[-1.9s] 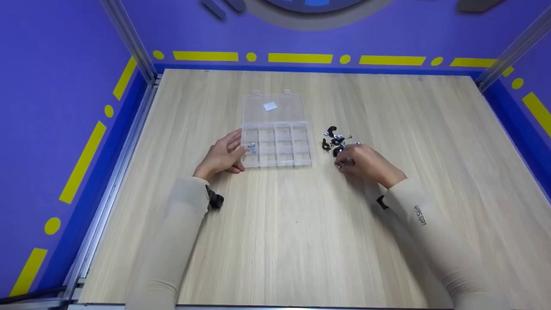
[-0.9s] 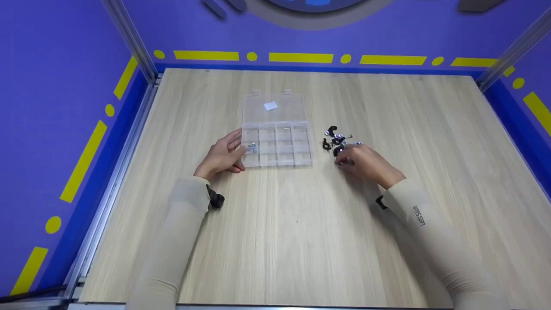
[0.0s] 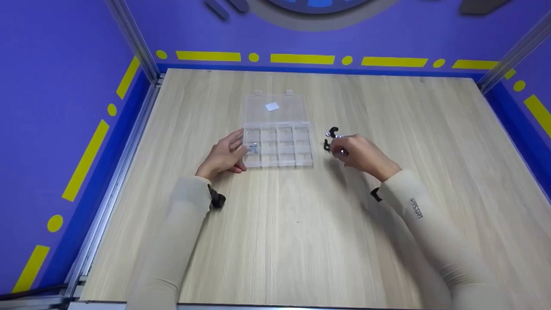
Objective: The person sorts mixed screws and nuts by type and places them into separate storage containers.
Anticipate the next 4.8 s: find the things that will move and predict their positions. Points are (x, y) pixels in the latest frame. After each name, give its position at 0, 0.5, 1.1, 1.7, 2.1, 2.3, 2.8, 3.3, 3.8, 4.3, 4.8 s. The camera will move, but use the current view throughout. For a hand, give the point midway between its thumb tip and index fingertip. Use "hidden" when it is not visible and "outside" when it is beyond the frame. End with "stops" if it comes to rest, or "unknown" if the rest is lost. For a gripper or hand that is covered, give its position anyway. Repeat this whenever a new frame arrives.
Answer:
small silver nut: (332, 152) (308, 144) (276, 139) hidden hidden hidden hidden hidden hidden hidden (250, 144)
right hand: (336, 157) (311, 149) (279, 144) (265, 140) (261, 142) (260, 144) (261, 149) (260, 152) (257, 155) (259, 152) (267, 140)

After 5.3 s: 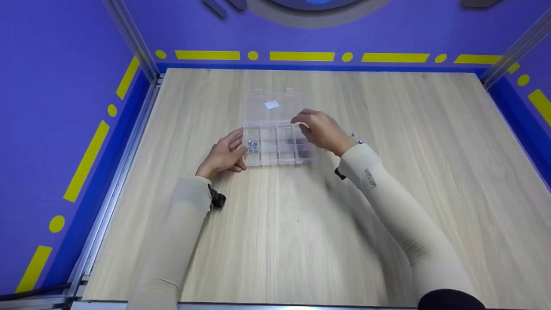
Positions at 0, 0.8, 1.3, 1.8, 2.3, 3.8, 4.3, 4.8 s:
black wing nut: (333, 129) (333, 129) (334, 128) (334, 129) (334, 128) (336, 127) (325, 111) (301, 107)
right hand: (299, 128) (334, 131) (335, 133) (336, 133) (336, 133) (340, 128) (329, 115) (305, 110)

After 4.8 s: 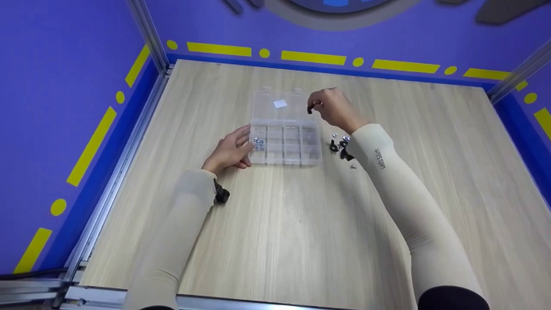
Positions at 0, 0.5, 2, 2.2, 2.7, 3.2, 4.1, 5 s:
black wing nut: (311, 108) (289, 110) (273, 129) stops
right hand: (314, 111) (292, 113) (281, 134) (281, 135) (280, 138) (280, 138) (312, 119) (332, 146)

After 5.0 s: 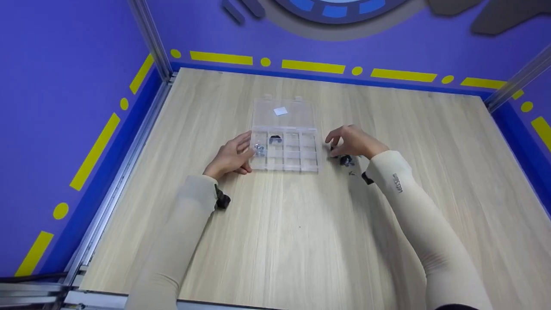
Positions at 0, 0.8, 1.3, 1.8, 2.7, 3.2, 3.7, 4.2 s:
black wing nut: (332, 149) (331, 149) (329, 149) (332, 143) (321, 134) (297, 126) (283, 129) (275, 131)
right hand: (331, 153) (331, 157) (331, 156) (335, 148) (325, 139) (301, 133) (288, 136) (282, 136)

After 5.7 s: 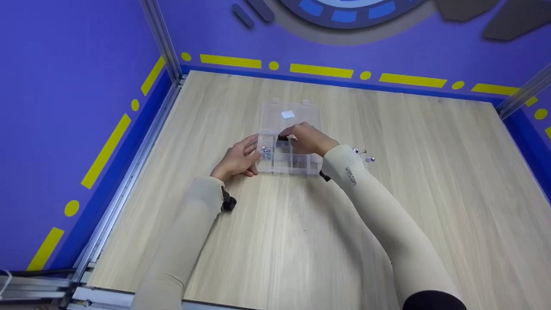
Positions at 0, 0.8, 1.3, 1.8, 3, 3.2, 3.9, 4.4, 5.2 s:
black wing nut: (351, 159) (351, 159) (351, 159) (351, 159) (350, 157) (350, 157) (352, 149) (340, 131) (306, 126)
right hand: (287, 143) (290, 142) (315, 131) (344, 149) (357, 159) (358, 159) (357, 151) (343, 131) (306, 130)

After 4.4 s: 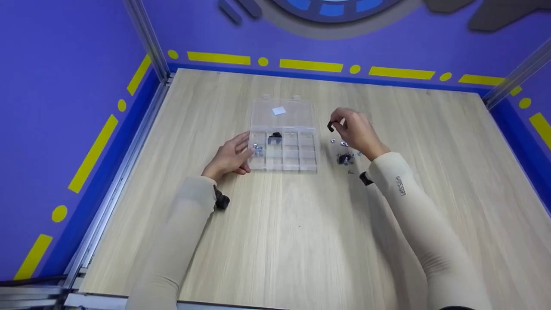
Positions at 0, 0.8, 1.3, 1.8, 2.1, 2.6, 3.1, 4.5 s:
black wing nut: (331, 126) (297, 122) (277, 128) (271, 133) stops
right hand: (334, 126) (298, 125) (283, 133) (277, 136) (276, 136) (277, 137) (281, 138) (334, 149)

